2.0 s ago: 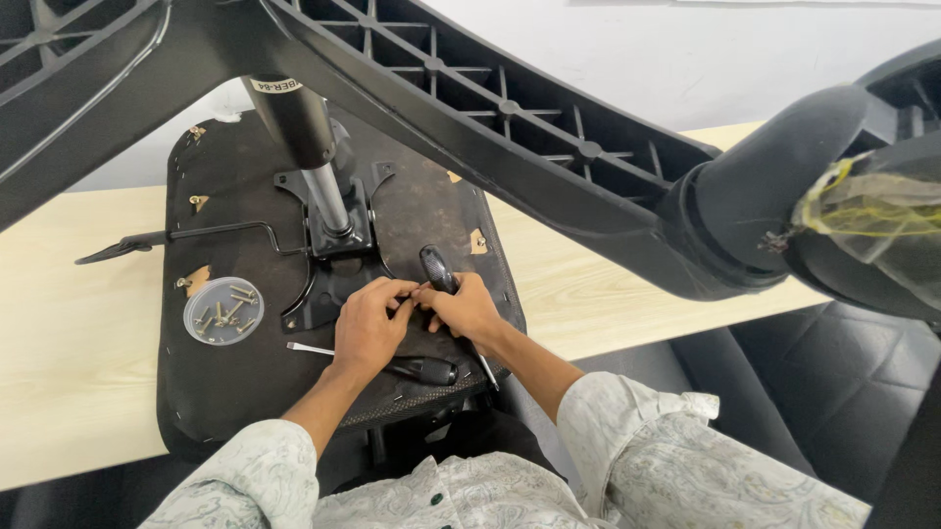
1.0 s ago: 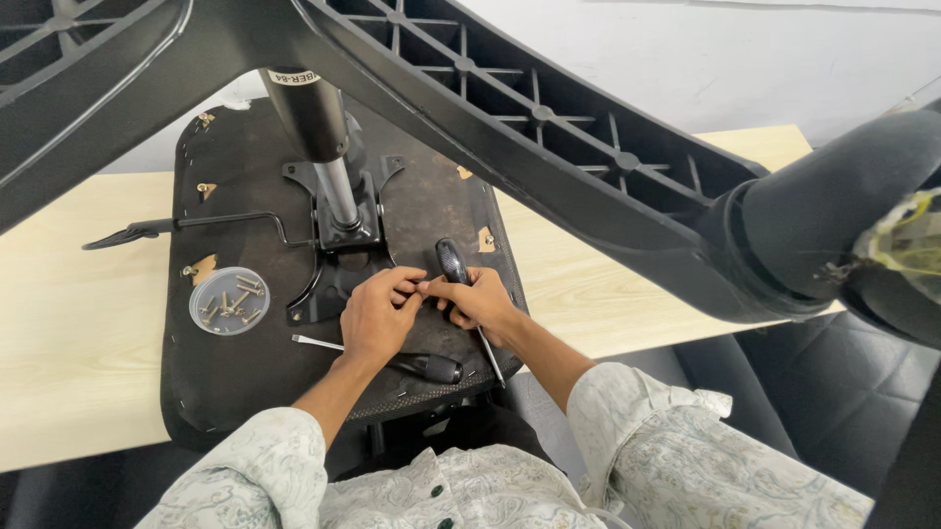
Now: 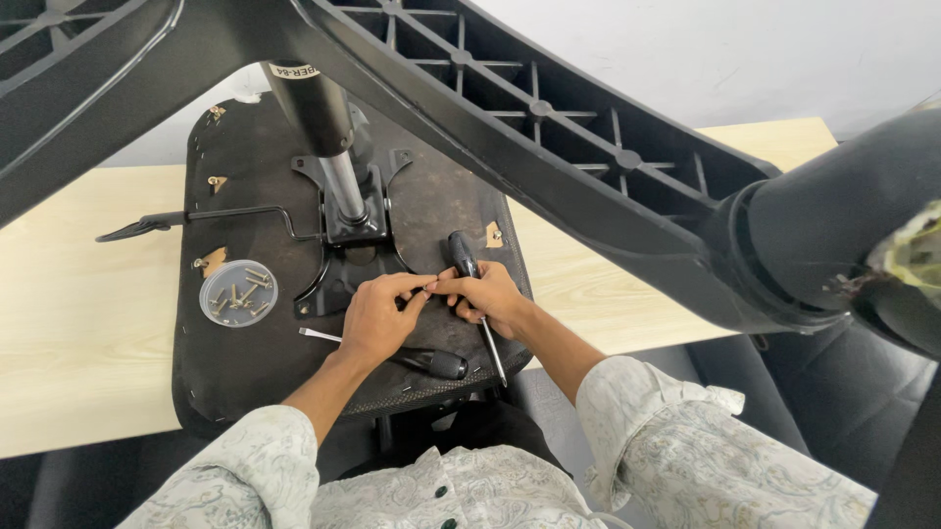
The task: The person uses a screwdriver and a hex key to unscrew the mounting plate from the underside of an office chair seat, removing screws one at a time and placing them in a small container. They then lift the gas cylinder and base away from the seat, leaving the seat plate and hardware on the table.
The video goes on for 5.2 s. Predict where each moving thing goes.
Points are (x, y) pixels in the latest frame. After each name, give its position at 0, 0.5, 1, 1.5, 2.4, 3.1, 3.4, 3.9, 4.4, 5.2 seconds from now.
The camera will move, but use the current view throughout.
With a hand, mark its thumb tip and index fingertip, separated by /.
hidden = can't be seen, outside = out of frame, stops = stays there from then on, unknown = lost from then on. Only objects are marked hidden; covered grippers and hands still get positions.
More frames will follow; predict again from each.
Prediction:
black-handled Phillips screwdriver: (476, 303) (476, 300) (478, 301) (479, 302) (462, 300) (361, 312) (306, 329) (351, 318) (449, 290) (441, 293)
small metal screw: hidden hidden hidden (428, 280) (409, 270) (302, 296) (254, 304) hidden hidden hidden
left hand: (428, 294)/(434, 276) (429, 296)/(424, 272) (432, 282)/(425, 275) (429, 287)/(425, 273) (401, 270)/(404, 263) (288, 305)/(297, 305) (245, 313)/(257, 315) (241, 317)/(254, 313) (331, 314)/(332, 307) (357, 329)/(343, 313)
right hand: (434, 286)/(441, 286) (430, 284)/(441, 287) (430, 282)/(442, 283) (442, 275)/(442, 278) (423, 271)/(421, 272) (327, 278)/(330, 282) (279, 280)/(274, 298) (324, 276)/(316, 285) (429, 267)/(437, 247) (405, 251)/(431, 225)

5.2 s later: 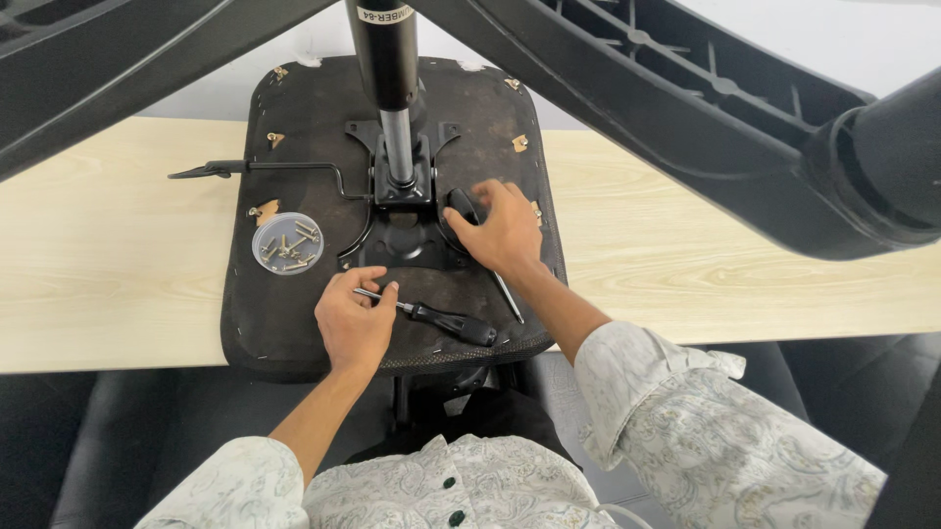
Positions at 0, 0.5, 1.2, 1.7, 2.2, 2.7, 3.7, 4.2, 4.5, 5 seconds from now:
chair base with gas cylinder and mounting plate: (387, 50) (392, 60) (369, 25) outside outside outside outside outside outside outside
black-handled Phillips screwdriver: (485, 253) (483, 283) stops
left hand: (394, 288)/(383, 271) (432, 160)/(386, 107) (402, 131)/(390, 102) (427, 114)/(409, 109) (547, 85)/(521, 88) (647, 77)/(617, 79) (655, 77)/(624, 80) (611, 76)/(583, 84) (632, 67)/(613, 39) (721, 85)/(712, 20)
right hand: (448, 217)/(475, 195) (337, 83)/(392, 45) (310, 46)/(357, 23) (336, 25)/outside outside outside outside outside outside outside

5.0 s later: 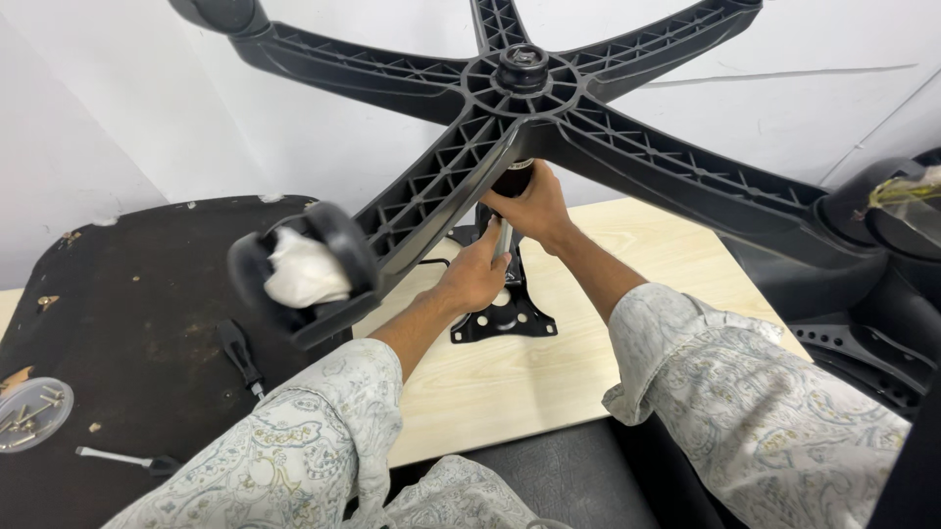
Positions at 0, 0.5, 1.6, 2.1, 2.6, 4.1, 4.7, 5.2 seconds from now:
chair base with gas cylinder and mounting plate: (512, 176) (544, 210) (651, 202) stops
black-handled Phillips screwdriver: (251, 378) (251, 378) (318, 318) (322, 303) (336, 286) (330, 306) (335, 325) (332, 331)
black-handled flathead screwdriver: (157, 464) (157, 464) (157, 464) (157, 464) (157, 464) (311, 388) (235, 316) (255, 312)
small clear round container of screws: (28, 414) (28, 414) (28, 414) (180, 352) (279, 300) (316, 297) stops
left hand: (505, 258)/(494, 209) (452, 309)/(468, 261) (268, 360)/(253, 337) (234, 383)/(153, 362) (320, 343)/(269, 291) (337, 427)/(348, 406) (255, 313)/(248, 326) (274, 321)/(228, 306)
right hand: (475, 193)/(493, 175) (472, 280)/(501, 277) (366, 355)/(388, 323) (373, 349)/(390, 329) (379, 343)/(394, 323) (384, 325)/(390, 321) (386, 309)/(393, 307) (363, 328)/(389, 307)

